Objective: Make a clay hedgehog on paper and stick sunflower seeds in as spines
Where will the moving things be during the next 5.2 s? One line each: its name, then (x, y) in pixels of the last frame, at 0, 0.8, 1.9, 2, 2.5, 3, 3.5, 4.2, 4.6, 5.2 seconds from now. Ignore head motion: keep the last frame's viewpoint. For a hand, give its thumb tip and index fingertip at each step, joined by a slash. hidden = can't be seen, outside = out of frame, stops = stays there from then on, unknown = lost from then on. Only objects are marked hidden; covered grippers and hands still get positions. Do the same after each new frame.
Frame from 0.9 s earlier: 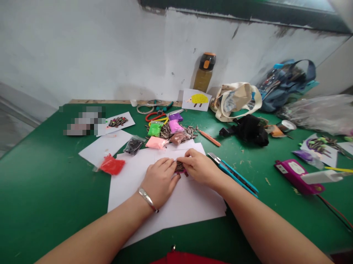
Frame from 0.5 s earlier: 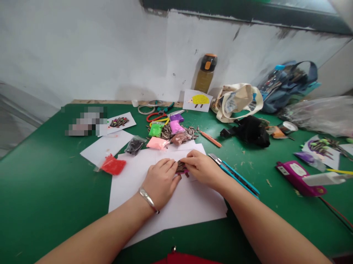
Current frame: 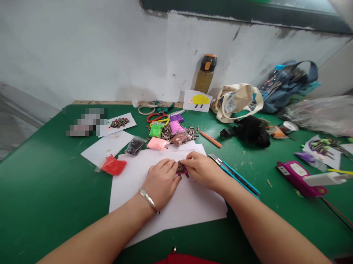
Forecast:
striped sunflower seed: hidden hidden (180, 163) (179, 163) (189, 163) (187, 164) (186, 164) (186, 164) (185, 165) hidden
left hand: (179, 176)/(180, 165) (178, 178)/(180, 167) (180, 171)/(185, 172) (177, 168)/(184, 168) (173, 170)/(177, 169) (173, 169)/(176, 168) (172, 168)/(175, 166) (174, 169)/(177, 167) (178, 173)/(183, 170) (180, 174)/(185, 172)
right hand: (187, 166)/(179, 165) (195, 138)/(192, 137) (181, 167)/(178, 163) (183, 166)/(179, 163) (194, 165)/(188, 167) (193, 164)/(188, 167) (191, 165)/(188, 168) (191, 166)/(189, 170) (190, 165)/(188, 170) (193, 165)/(187, 167)

